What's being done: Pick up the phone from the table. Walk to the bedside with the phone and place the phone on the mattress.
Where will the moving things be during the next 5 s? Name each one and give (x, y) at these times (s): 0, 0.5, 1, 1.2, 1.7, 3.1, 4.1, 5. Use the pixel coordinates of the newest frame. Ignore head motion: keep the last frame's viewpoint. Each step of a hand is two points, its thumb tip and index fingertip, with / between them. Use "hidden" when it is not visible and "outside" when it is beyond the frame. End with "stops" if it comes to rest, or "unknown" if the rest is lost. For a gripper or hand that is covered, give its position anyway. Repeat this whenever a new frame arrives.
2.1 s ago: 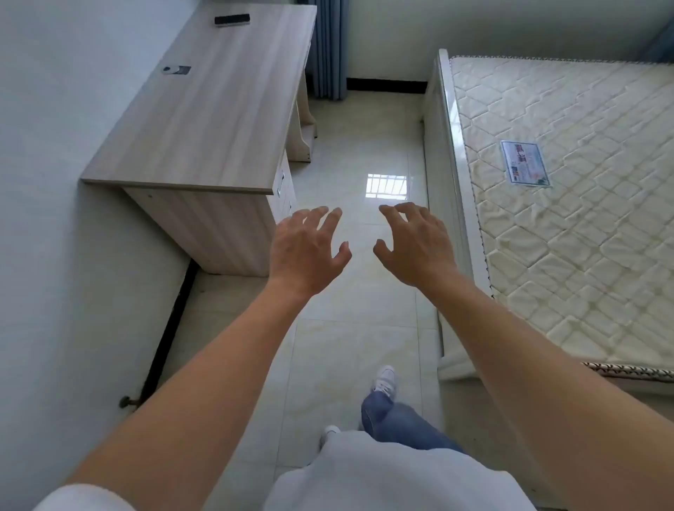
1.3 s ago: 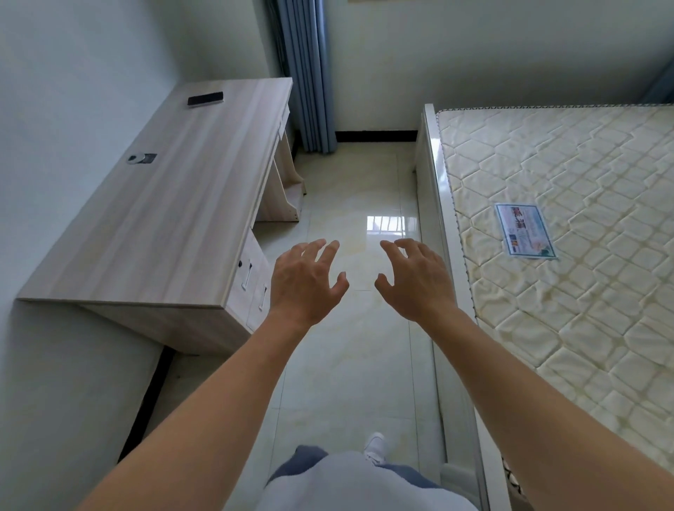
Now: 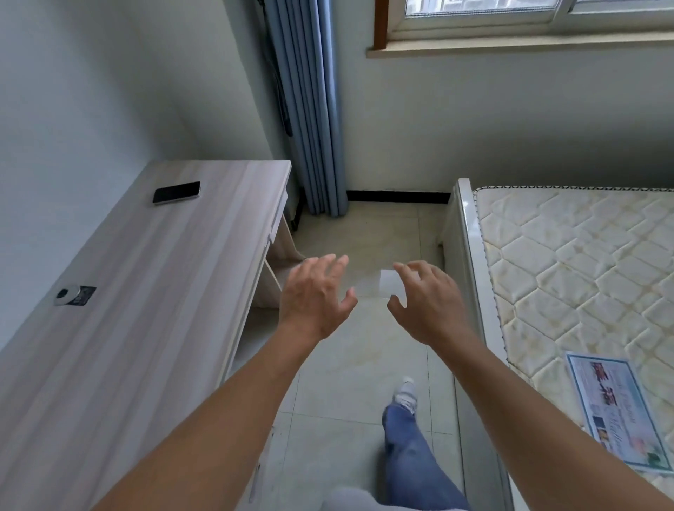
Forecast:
black smartphone: (177, 192) (177, 192) (177, 192) (177, 192) (177, 192) (175, 193) (172, 152) (189, 140)
left hand: (349, 290)/(338, 262) (355, 191)/(342, 180) (313, 165)/(300, 158) (282, 156)/(270, 150) (206, 157)/(191, 158) (176, 182)/(161, 201) (165, 145)/(160, 152) (178, 135)/(177, 139)
right hand: (393, 299)/(400, 268) (399, 190)/(401, 171) (351, 160)/(347, 146) (318, 147)/(313, 135) (239, 136)/(232, 129) (201, 178)/(189, 174) (173, 126)/(172, 142) (198, 133)/(194, 132)

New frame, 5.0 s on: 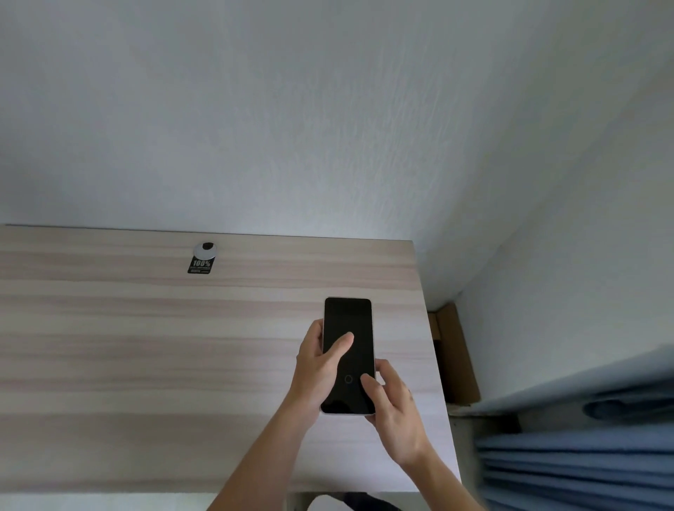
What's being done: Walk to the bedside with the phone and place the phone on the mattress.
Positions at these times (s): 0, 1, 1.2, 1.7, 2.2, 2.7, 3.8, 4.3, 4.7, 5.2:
black smartphone: (349, 355) outside outside outside outside outside hidden hidden hidden hidden
left hand: (352, 335)/(346, 334) outside outside outside outside outside unknown
right hand: (361, 371)/(358, 367) outside outside outside outside outside unknown

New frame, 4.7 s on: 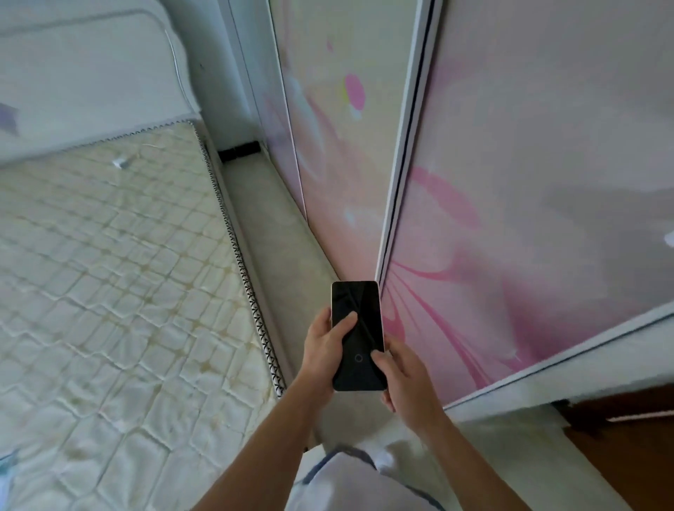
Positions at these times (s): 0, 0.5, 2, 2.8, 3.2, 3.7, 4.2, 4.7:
black smartphone: (358, 335) (325, 269) (212, 88) (191, 56) (178, 40) (153, 32) (119, 46) (116, 83)
left hand: (354, 318)/(353, 316) (319, 255)/(318, 257) (207, 81)/(208, 85) (186, 49)/(187, 53) (175, 35)/(176, 37) (148, 27)/(148, 28) (112, 42)/(109, 43) (110, 79)/(109, 85)
right hand: (374, 354)/(366, 355) (340, 278)/(333, 282) (220, 88)/(217, 87) (196, 56)/(193, 56) (183, 38)/(178, 35) (157, 26)/(161, 30) (123, 41)/(131, 40) (119, 73)/(126, 75)

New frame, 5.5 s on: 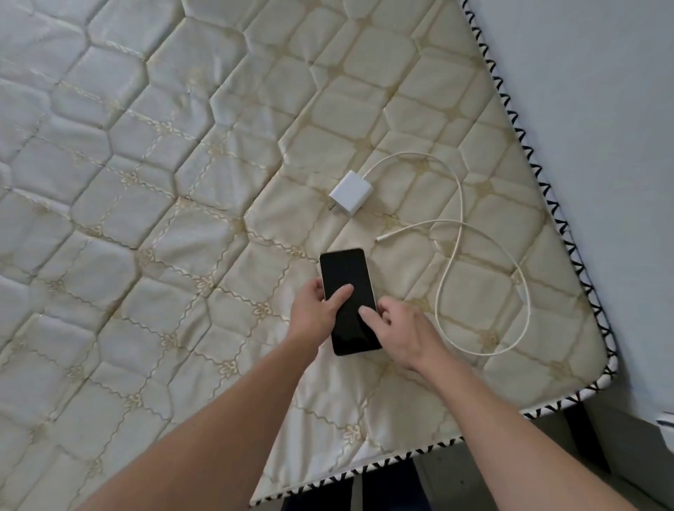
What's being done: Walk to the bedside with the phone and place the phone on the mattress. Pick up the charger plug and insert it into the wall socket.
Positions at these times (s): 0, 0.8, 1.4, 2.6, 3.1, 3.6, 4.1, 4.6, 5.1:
black smartphone: (351, 301) (351, 285) stops
white charger plug: (351, 192) (351, 192) (345, 198) outside outside outside outside outside outside
white charging cable: (459, 237) (459, 237) (459, 237) (592, 421) outside outside (672, 490) outside outside
left hand: (349, 289)/(339, 291) (308, 271)/(287, 259) (307, 287)/(287, 228) outside unknown
right hand: (362, 308)/(385, 329) (386, 288)/(399, 283) (359, 188)/(327, 179) outside outside outside outside outside outside

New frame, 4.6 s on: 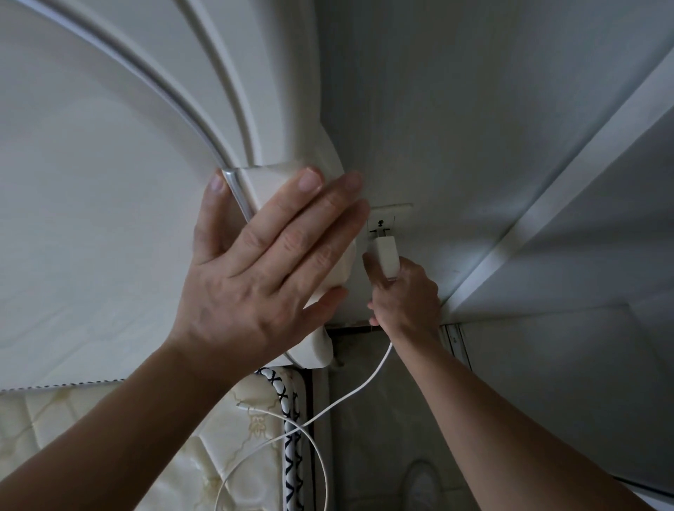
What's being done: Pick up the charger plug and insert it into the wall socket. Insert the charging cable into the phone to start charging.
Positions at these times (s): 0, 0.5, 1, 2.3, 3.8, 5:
white charger plug: (388, 256) (388, 255) (383, 246) (360, 282) hidden hidden
white charging cable: (302, 427) (304, 424) (299, 419) (262, 457) outside outside
left hand: (335, 257)/(339, 185) (334, 258)/(337, 183) (336, 256)/(337, 185) (195, 503)/(176, 444) outside outside
right hand: (367, 250)/(373, 274) (382, 253)/(384, 247) (379, 243)/(370, 254) (310, 409)/(319, 384) outside outside

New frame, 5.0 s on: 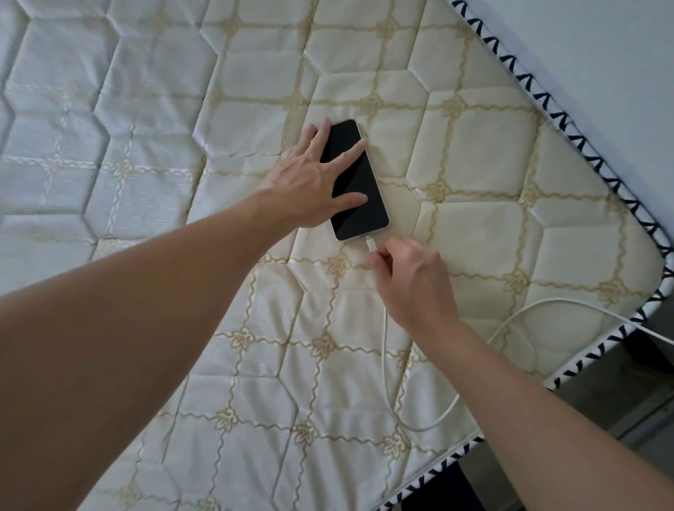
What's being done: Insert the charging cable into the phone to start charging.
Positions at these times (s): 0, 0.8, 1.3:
white charging cable: (421, 428) (401, 419) (400, 413)
right hand: (377, 252)/(387, 266) (369, 252)/(379, 265) (366, 242)/(375, 256)

